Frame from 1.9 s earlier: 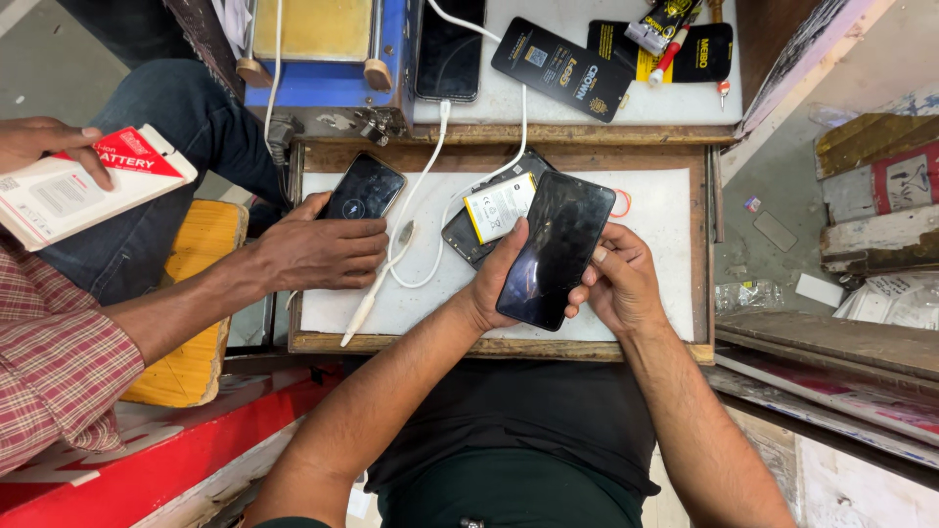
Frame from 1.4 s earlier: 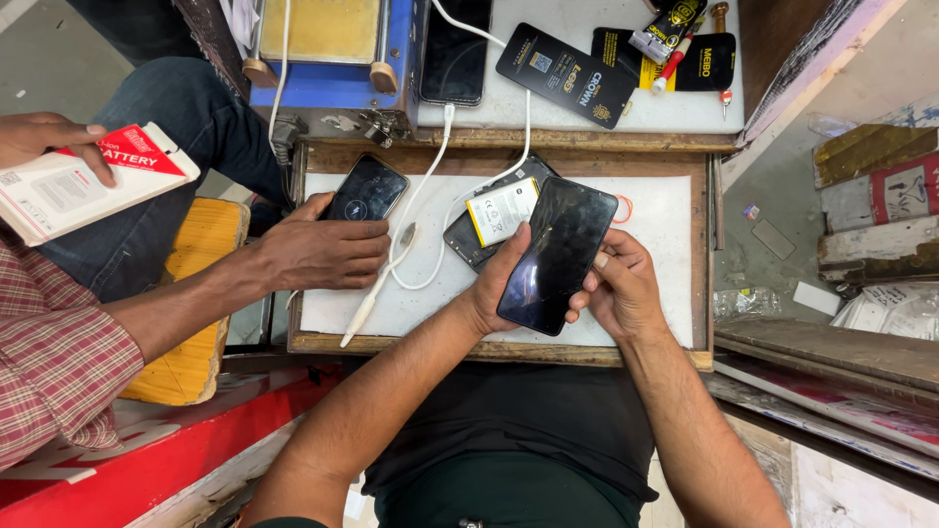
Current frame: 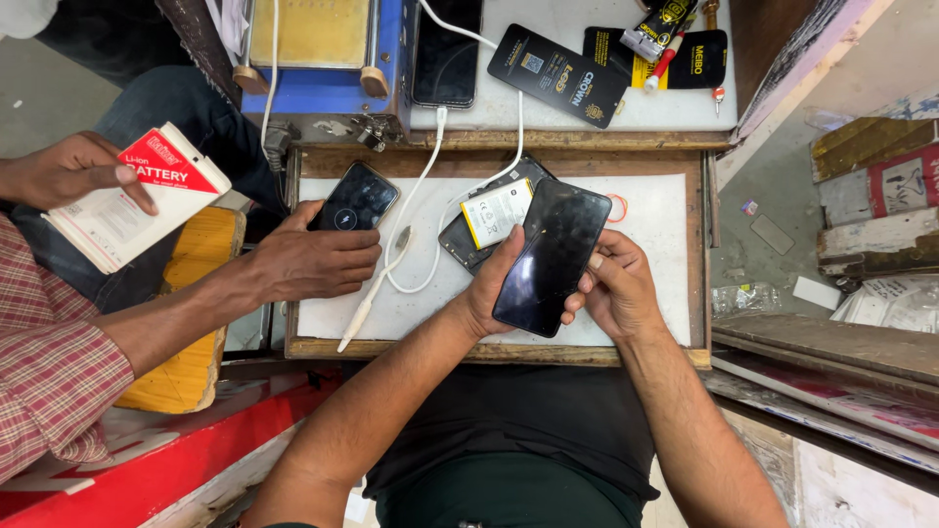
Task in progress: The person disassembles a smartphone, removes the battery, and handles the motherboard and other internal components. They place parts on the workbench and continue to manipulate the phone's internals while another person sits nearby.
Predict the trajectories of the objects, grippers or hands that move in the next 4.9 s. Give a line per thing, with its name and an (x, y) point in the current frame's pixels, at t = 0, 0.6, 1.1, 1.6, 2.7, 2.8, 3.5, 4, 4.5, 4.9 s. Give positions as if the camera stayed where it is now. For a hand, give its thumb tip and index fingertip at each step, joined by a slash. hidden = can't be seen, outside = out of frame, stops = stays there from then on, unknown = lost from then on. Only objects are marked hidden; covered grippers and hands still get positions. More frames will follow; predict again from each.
opened black smartphone: (552, 258) (570, 239) (572, 264) (584, 255) (585, 273) (606, 259) (617, 258) (612, 258) (608, 256) (599, 257)
orange and white battery: hidden hidden (564, 282) (596, 291) (547, 296) (565, 288) (517, 274) (502, 306) stops
left hand: (509, 222)/(584, 250) (581, 276)/(561, 218) (487, 424)/(452, 370) (583, 272)/(599, 259) (536, 260)/(549, 235) (552, 277)/(551, 243) (494, 286)/(492, 274) (492, 259)/(487, 228) (497, 238)/(499, 191) (460, 220)/(502, 203)
right hand: (595, 255)/(585, 238) (627, 257)/(578, 203) (613, 235)/(578, 199) (620, 232)/(577, 197) (567, 283)/(560, 215) (603, 268)/(594, 200) (677, 219)/(644, 183) (676, 219)/(643, 182) (667, 215)/(633, 181) (656, 214)/(620, 180)

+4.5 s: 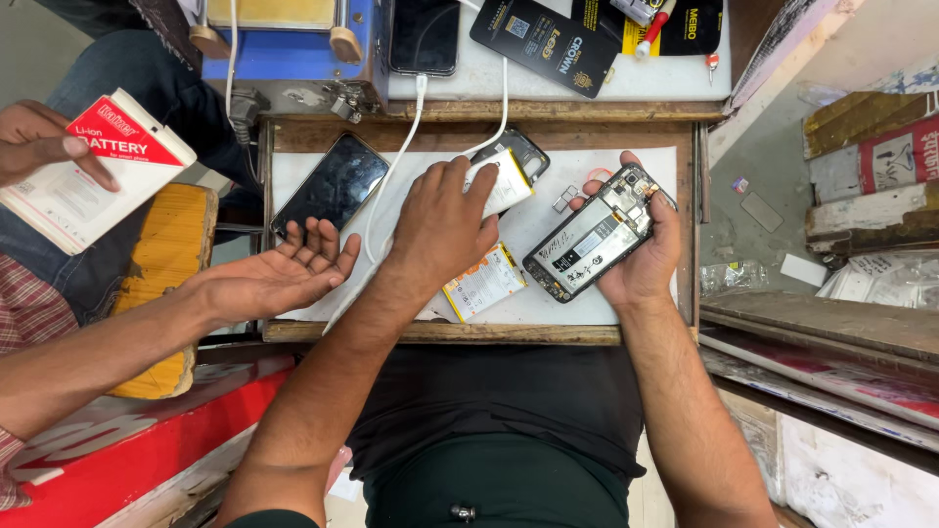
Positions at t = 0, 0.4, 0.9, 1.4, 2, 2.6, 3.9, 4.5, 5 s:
opened black smartphone: (597, 233) (588, 235) (581, 228) (578, 236) (558, 225) (564, 228) (569, 229) (568, 231) (578, 228)
white battery with yellow edges: (494, 183) (463, 189) (570, 242) (566, 253) (545, 242) (548, 244) (552, 247) (552, 249) (562, 240)
left hand: (484, 216)/(485, 166) (444, 196)/(487, 178) (568, 284)/(562, 234) (552, 269)/(543, 220) (514, 247)/(515, 222) (519, 250)/(517, 225) (521, 254)/(519, 231) (524, 257)/(520, 231) (564, 263)/(554, 206)
right hand: (658, 190)/(623, 155) (647, 189)/(611, 154) (649, 193)/(610, 153) (651, 193)/(600, 165) (582, 215)/(580, 179) (586, 215)/(599, 176) (593, 220)/(597, 179) (590, 219)/(595, 179) (587, 217)/(585, 195)

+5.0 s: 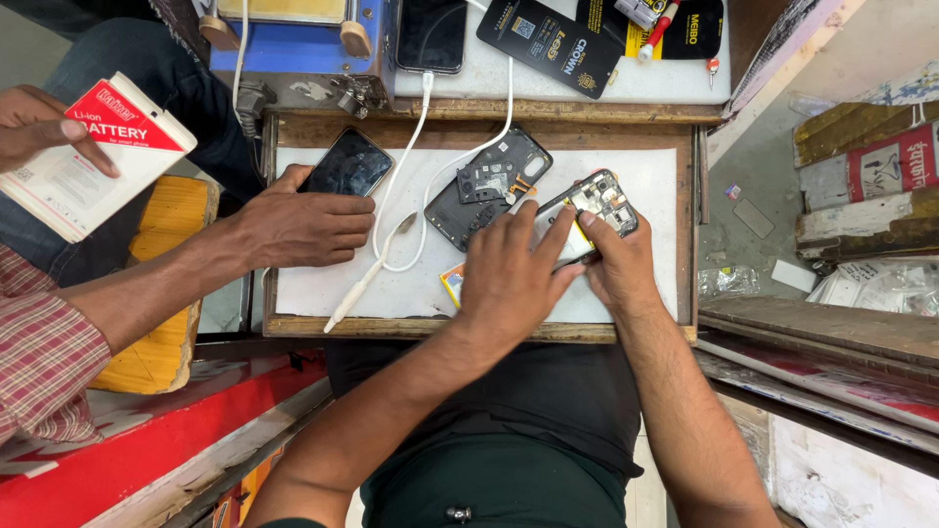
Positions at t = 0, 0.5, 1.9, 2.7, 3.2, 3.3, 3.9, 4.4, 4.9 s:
opened black smartphone: (578, 227) (545, 209) (551, 230) stops
left hand: (564, 262)/(555, 205) (527, 209)/(586, 210) (509, 190)/(590, 217) (518, 190)/(590, 220) (518, 190)/(591, 222) (516, 192)/(589, 221) (515, 194)/(591, 225) (514, 194)/(591, 225) (514, 193)/(593, 217)
right hand: (587, 218)/(584, 196) (637, 194)/(601, 177) (590, 235)/(580, 222) (601, 226)/(591, 215) stops

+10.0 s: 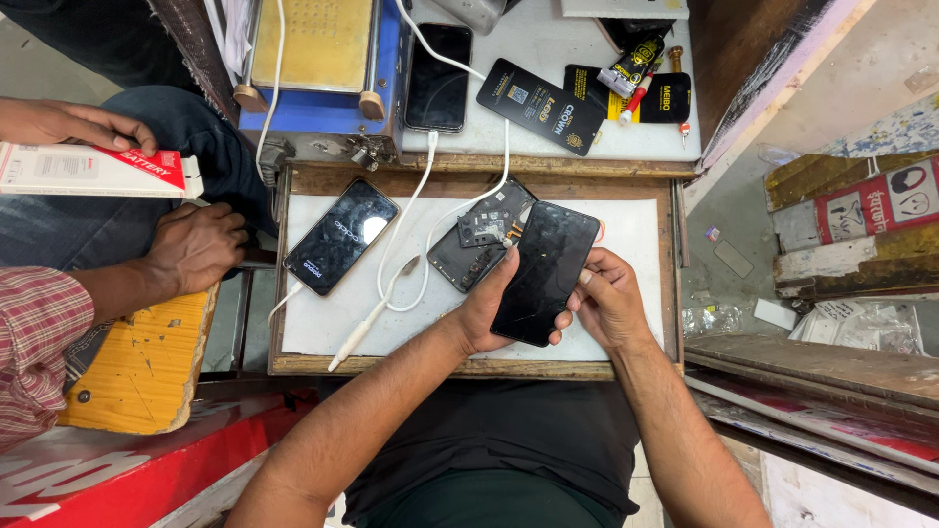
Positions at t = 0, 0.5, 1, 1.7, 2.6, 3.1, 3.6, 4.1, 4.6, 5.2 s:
left hand: (508, 242)/(577, 272) (507, 241)/(577, 270) (509, 242)/(577, 272) (509, 243)/(578, 277) (513, 242)/(578, 275) (511, 241)/(577, 272) (510, 241)/(579, 271) (510, 242)/(579, 271) (499, 239)/(571, 263) (564, 317)/(554, 257)
right hand: (580, 271)/(572, 267) (580, 268)/(570, 263) (583, 272)/(573, 270) (585, 275)/(577, 269) (585, 273)/(576, 266) (584, 272)/(574, 264) (582, 269)/(574, 263) (584, 270)/(574, 263) (591, 267)/(578, 251) (672, 261)/(659, 225)

